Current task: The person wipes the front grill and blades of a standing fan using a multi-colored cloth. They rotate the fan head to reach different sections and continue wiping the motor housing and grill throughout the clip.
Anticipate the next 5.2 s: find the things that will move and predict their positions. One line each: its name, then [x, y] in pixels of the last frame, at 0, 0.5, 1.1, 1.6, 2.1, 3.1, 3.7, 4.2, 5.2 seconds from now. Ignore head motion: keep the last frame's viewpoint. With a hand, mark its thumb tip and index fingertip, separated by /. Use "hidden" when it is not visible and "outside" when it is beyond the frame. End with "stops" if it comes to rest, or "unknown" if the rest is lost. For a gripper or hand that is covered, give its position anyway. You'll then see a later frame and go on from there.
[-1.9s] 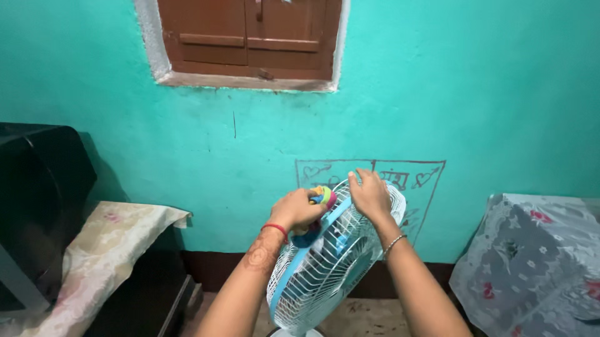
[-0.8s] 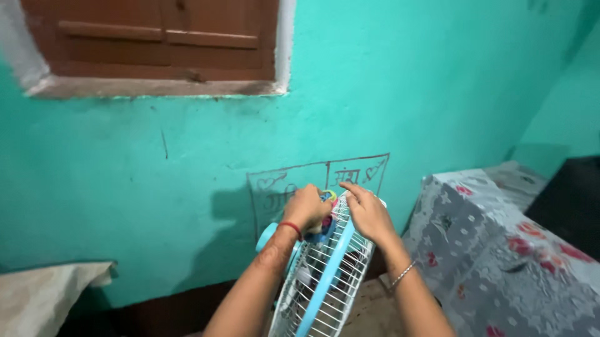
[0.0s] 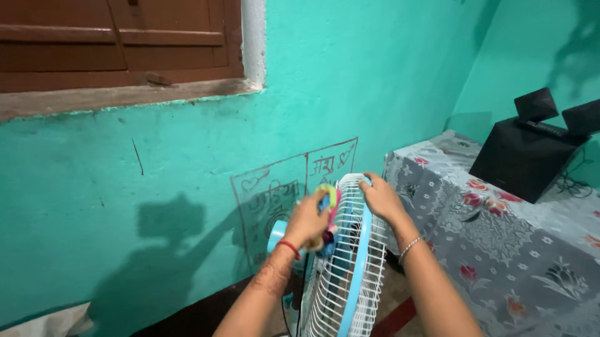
multi-colored cloth: [326, 213] [338, 179] [343, 205] [331, 210] [346, 204] [344, 192] [347, 197] [340, 187] [347, 192]
blue and white standing fan: [342, 262] [346, 252] [354, 258] [346, 267] [347, 262] [326, 252] [324, 253] [323, 249] [323, 239]
left hand: [331, 207]/[326, 189] [343, 182]/[336, 175] [347, 194]/[345, 193] [322, 224]/[337, 203] [343, 199]/[348, 192] [333, 208]/[348, 196] [340, 206]/[352, 196] [340, 188]/[346, 179] [341, 201]/[350, 192]
right hand: [362, 180]/[366, 173] [368, 189]/[372, 176] [376, 190]/[383, 175] [380, 187]/[392, 187] [381, 185]/[391, 186] [374, 191]/[391, 198] [379, 201]/[397, 208] [375, 200]/[390, 205] [377, 205]/[392, 214]

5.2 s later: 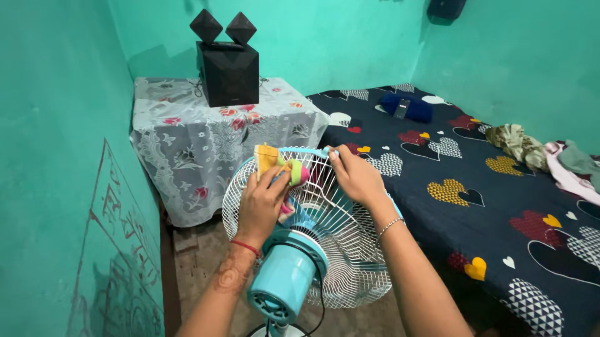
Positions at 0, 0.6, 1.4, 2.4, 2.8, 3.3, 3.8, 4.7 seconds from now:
multi-colored cloth: [283, 175] [267, 190] [269, 176] [300, 205] [312, 193] [311, 217] [277, 191] [296, 173]
left hand: [288, 188]/[289, 171] [272, 194]/[265, 186] [282, 191]/[277, 169] [308, 224]/[307, 202] [328, 225]/[327, 192] [324, 252]/[328, 222] [288, 203]/[282, 182] [295, 187]/[302, 170]
right hand: [332, 155]/[332, 153] [330, 155]/[330, 153] [331, 155]/[332, 153] [331, 156]/[331, 155] [333, 156]/[333, 158] [329, 158]/[330, 148] [315, 194]/[317, 179] [320, 193]/[326, 191]

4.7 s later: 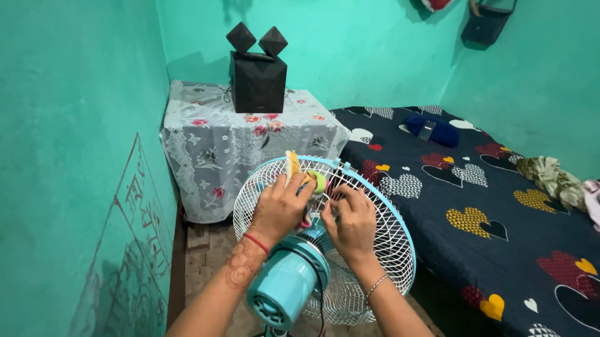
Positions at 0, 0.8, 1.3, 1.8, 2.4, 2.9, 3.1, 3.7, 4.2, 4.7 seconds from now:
multi-colored cloth: [306, 183] [288, 193] [289, 201] [288, 239] [269, 207] [282, 213] [292, 219] [284, 206] [292, 192] [324, 172]
left hand: [303, 197]/[311, 181] [290, 190]/[286, 175] [289, 194]/[281, 187] [284, 222]/[277, 212] [267, 207]/[258, 185] [278, 221]/[258, 199] [298, 242]/[277, 191] [276, 219]/[275, 187] [299, 204]/[286, 180] [307, 185]/[334, 169]
right hand: [327, 205]/[333, 204] [307, 195]/[305, 187] [307, 192]/[308, 187] [305, 193]/[307, 187] [292, 230]/[282, 200] [303, 208]/[302, 204] [306, 207]/[307, 202] [292, 215]/[292, 201] [333, 193]/[328, 180] [342, 169]/[342, 159]

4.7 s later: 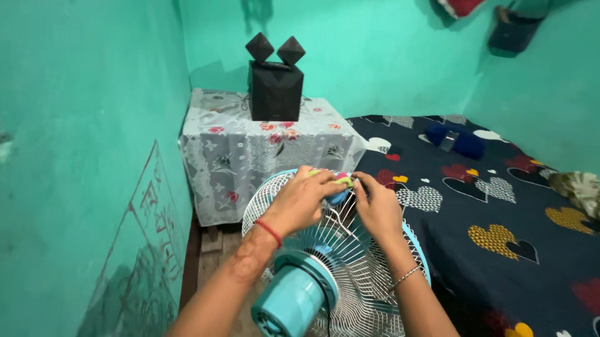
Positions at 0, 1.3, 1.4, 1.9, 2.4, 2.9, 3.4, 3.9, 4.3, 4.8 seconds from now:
multi-colored cloth: [336, 186] [324, 203] [322, 199] [305, 217] [312, 220] [311, 245] [313, 245] [296, 216] [302, 220] [306, 249]
left hand: [318, 199]/[345, 184] [304, 211]/[329, 202] [302, 211]/[329, 197] [304, 239]/[304, 206] [311, 251]/[326, 223] [304, 262]/[316, 232] [299, 270]/[319, 241] [296, 238]/[300, 210] [295, 245]/[306, 215] [292, 263]/[306, 247]
right hand: [355, 183]/[355, 173] [351, 184]/[351, 176] [354, 182]/[353, 173] [354, 182]/[353, 173] [352, 183]/[352, 174] [353, 186]/[352, 177] [354, 185]/[354, 176] [329, 203]/[360, 169] [328, 212]/[358, 171] [320, 226]/[354, 166]

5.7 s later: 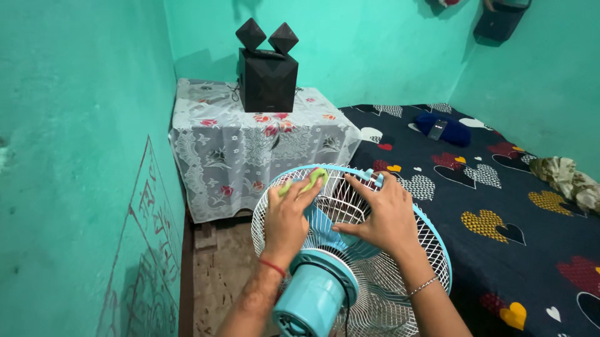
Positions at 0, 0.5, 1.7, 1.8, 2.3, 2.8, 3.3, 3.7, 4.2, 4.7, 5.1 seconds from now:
multi-colored cloth: [307, 183] [300, 201] [288, 199] [283, 176] [300, 186] [306, 241] [297, 165] [293, 182] [295, 222] [281, 181] [285, 201]
left hand: [296, 211]/[321, 181] [308, 232]/[309, 197] [277, 208]/[285, 189] [269, 192]/[274, 162] [291, 207]/[309, 181] [305, 264]/[317, 246] [291, 173]/[292, 152] [286, 198]/[295, 168] [290, 239]/[296, 210] [270, 200]/[283, 172] [286, 227]/[289, 197]
right hand: [334, 230]/[348, 175] [334, 231]/[347, 174] [331, 232]/[350, 175] [328, 230]/[350, 175] [318, 228]/[334, 177] [323, 214]/[331, 177] [326, 210]/[332, 177] stops

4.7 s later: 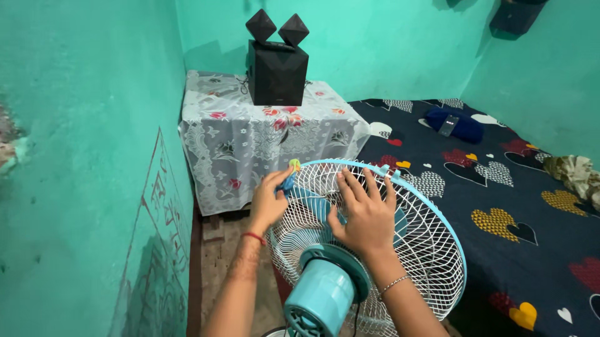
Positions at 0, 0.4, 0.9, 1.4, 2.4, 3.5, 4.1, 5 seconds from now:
multi-colored cloth: [290, 176] [293, 196] [301, 218] [306, 227] [327, 223] [359, 220] [342, 244] [386, 192]
blue and white standing fan: [358, 251] [358, 251] [366, 253] [370, 258] [354, 259] [349, 257] [346, 259] [340, 249]
left hand: [278, 194]/[291, 167] [294, 223]/[298, 192] [321, 243]/[306, 216] [318, 246]/[320, 228] [328, 251]/[339, 232] [352, 254]/[379, 224] [333, 270]/[353, 248] [400, 220]/[415, 199]
right hand: [335, 206]/[341, 175] [335, 206]/[342, 173] [336, 205]/[342, 173] [336, 204]/[343, 171] [363, 221]/[368, 185] [393, 222]/[404, 190] [395, 223]/[406, 192] [408, 225]/[414, 197]

